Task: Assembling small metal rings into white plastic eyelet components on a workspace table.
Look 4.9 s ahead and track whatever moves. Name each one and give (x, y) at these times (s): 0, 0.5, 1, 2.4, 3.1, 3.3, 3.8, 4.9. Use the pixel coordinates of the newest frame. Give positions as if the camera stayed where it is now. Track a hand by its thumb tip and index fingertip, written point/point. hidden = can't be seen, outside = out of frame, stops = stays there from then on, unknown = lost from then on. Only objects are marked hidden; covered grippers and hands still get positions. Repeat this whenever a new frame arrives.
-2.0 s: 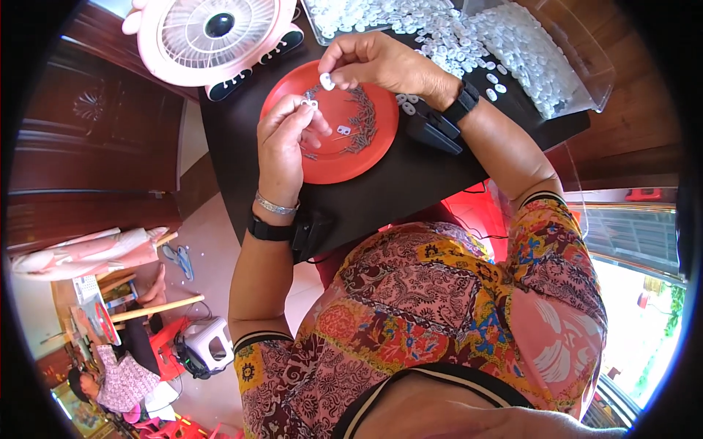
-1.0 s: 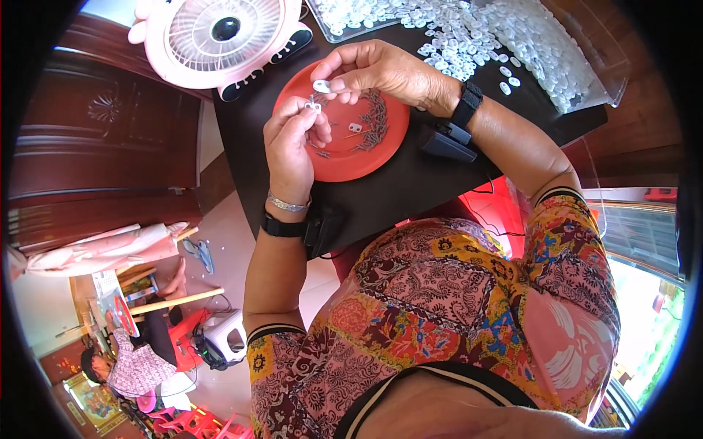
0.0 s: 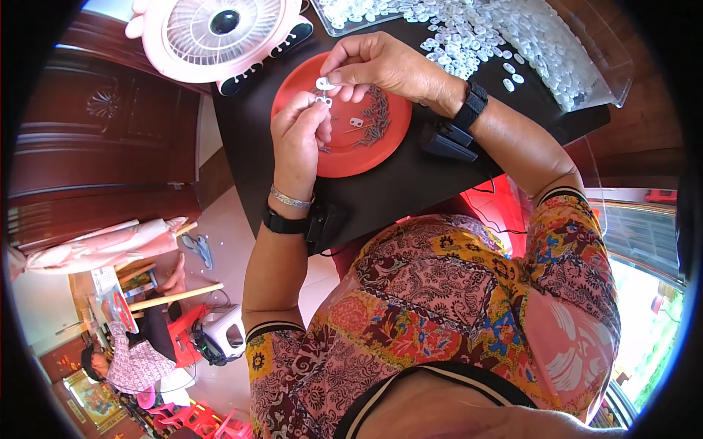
white two-hole plastic base: (324, 101) (325, 102) (325, 101) (323, 104) (321, 109) (325, 83) hidden hidden
white oval plastic cap: (325, 83) (322, 86) (321, 93) (323, 100) (322, 105) (325, 80) hidden hidden
left hand: (321, 103)/(328, 116) (321, 104)/(327, 115) (320, 103)/(327, 115) (306, 99)/(326, 105) (305, 103)/(325, 112) (306, 100)/(325, 112) (304, 96)/(321, 108) (298, 94)/(315, 106)
right hand: (328, 79)/(325, 78) (327, 81)/(325, 81) (327, 89)/(320, 87) (330, 115)/(317, 96) (327, 119)/(316, 108) (335, 87)/(323, 70) outside (404, 60)/(401, 53)

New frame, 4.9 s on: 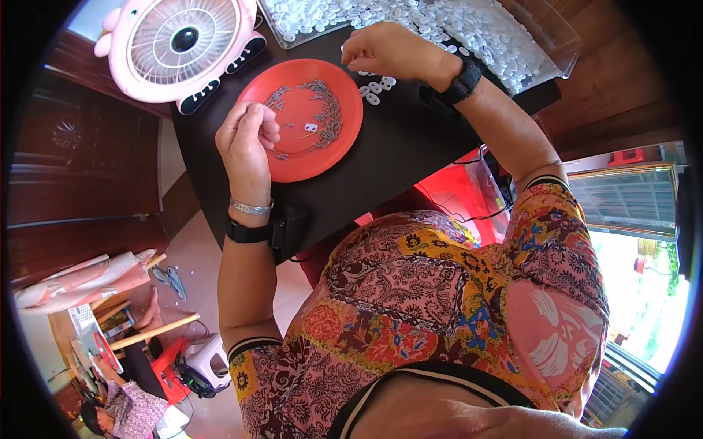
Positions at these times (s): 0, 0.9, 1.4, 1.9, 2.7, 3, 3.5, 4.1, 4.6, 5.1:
white two-hole plastic base: (310, 127) (277, 99) (274, 107) (276, 107) (268, 105) (258, 109) (265, 107) (261, 111) (257, 113) (244, 112)
left hand: (253, 105)/(270, 116) (260, 100)/(276, 106) (267, 104)/(279, 108) (269, 109)/(277, 118) (267, 106)/(281, 120) (259, 105)/(271, 121) (265, 108)/(276, 124) (260, 114)/(274, 125) (254, 117)/(272, 123) (243, 115)/(260, 121)
right hand: (353, 65)/(350, 59) (284, 96)/(284, 96) (284, 102)/(277, 99) (290, 113)/(288, 104) (307, 46)/(305, 39) (381, 34)/(382, 24) (381, 43)/(378, 40) (363, 52)/(366, 45) (362, 46)/(367, 41) (369, 43)/(369, 38)

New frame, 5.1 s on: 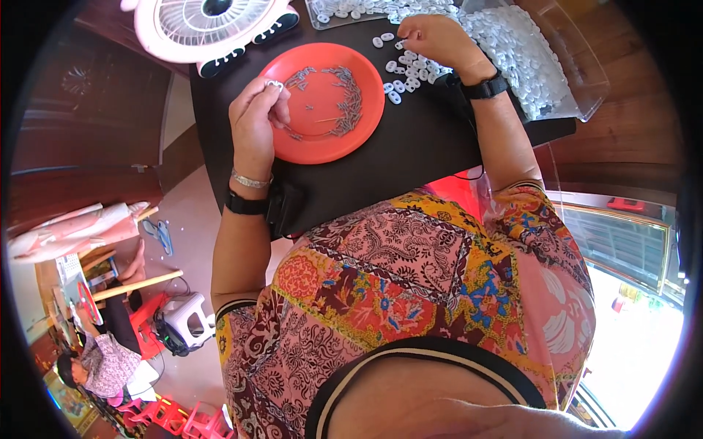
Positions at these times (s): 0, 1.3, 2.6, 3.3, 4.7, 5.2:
white two-hole plastic base: (275, 85) (275, 74) (306, 87) (312, 88) (299, 84) (301, 85)
left hand: (271, 87)/(287, 96) (275, 76)/(288, 84) (302, 88)/(314, 101) (309, 90)/(318, 103) (294, 87)/(305, 99) (296, 88)/(309, 100)
right hand: (404, 39)/(405, 34) (331, 54)/(331, 53) (319, 65)/(319, 73) (313, 74)/(313, 81) (380, 30)/(381, 25) (373, 36)/(368, 32)

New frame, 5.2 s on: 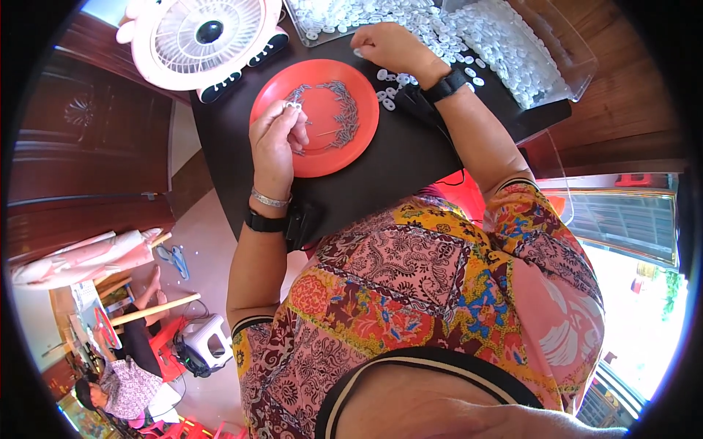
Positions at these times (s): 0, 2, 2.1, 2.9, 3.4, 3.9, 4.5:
white oval plastic cap: (359, 53) (305, 92) (306, 91) (304, 95) (302, 96) (296, 100) (297, 107)
right hand: (359, 49)/(355, 45) (309, 87)/(302, 89) (311, 84)/(304, 87) (310, 92)/(305, 91) (308, 95)/(304, 95) (307, 114)/(297, 102) (308, 123)/(297, 107)

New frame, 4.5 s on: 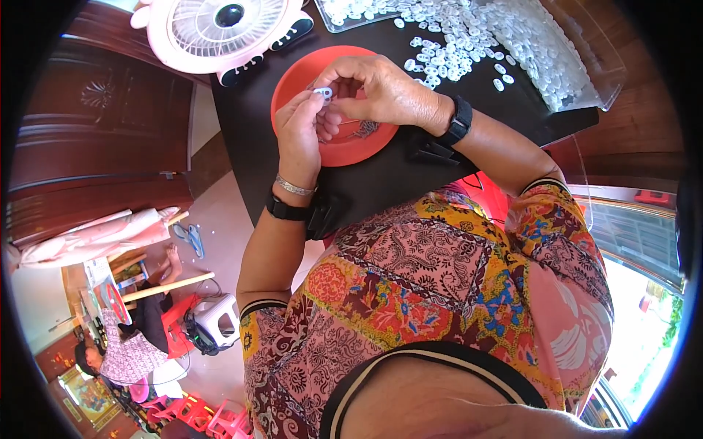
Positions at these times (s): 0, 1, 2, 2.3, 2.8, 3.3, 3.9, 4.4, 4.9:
white two-hole plastic base: hidden hidden hidden hidden (365, 59) (324, 83) (282, 78) stops
left hand: (316, 94)/(333, 97) (309, 97)/(331, 104) (312, 93)/(330, 101) (314, 93)/(331, 102) (321, 91)/(337, 96) (322, 85)/(333, 95) (279, 81)/(290, 87) stops
right hand: (333, 109)/(323, 92) (328, 110)/(321, 98) (417, 37)/(411, 32) (415, 39)/(417, 38) (369, 58)/(368, 57) (332, 84)/(330, 80) (387, 49)/(382, 44) (341, 73)/(334, 69) (359, 62)/(353, 57)

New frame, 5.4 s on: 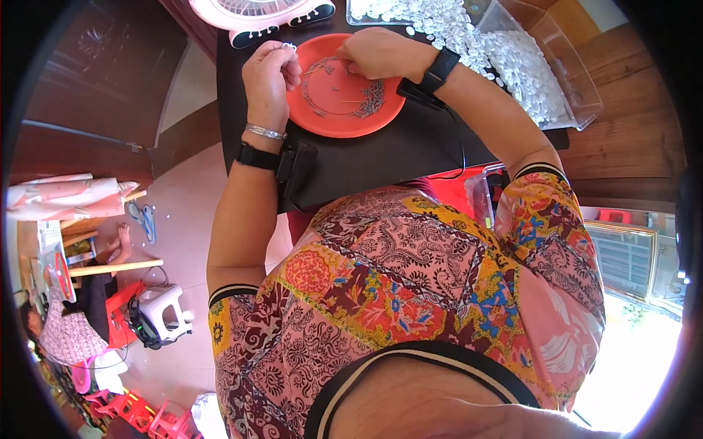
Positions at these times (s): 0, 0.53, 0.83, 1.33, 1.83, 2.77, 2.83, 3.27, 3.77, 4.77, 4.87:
white two-hole plastic base: (289, 46) (286, 45) (301, 45) (319, 59) (326, 64) (329, 66) (329, 66) (330, 67) (323, 61) (307, 53) (314, 53)
white oval plastic cap: (410, 30) (410, 30) (410, 30) (410, 30) (410, 30) (410, 30) (410, 30) (410, 30) (410, 30) (374, 36) (354, 32)
small metal pin: hidden hidden hidden (332, 54) (333, 55) (330, 56) (330, 56) (332, 62) (325, 56) (310, 46) (317, 47)
left hand: (288, 50)/(293, 56) (285, 48)/(291, 55) (299, 48)/(306, 55) (317, 61)/(323, 70) (323, 66)/(327, 77) unknown
right hand: (353, 69)/(354, 62) (352, 66)/(346, 61) (342, 49)/(333, 46) (339, 54)/(332, 47) (340, 53)/(332, 48) (338, 56)/(331, 51) (338, 58)/(331, 53) (337, 62)/(332, 57) (334, 61)/(325, 51) (381, 36)/(373, 30) (366, 31)/(356, 25)

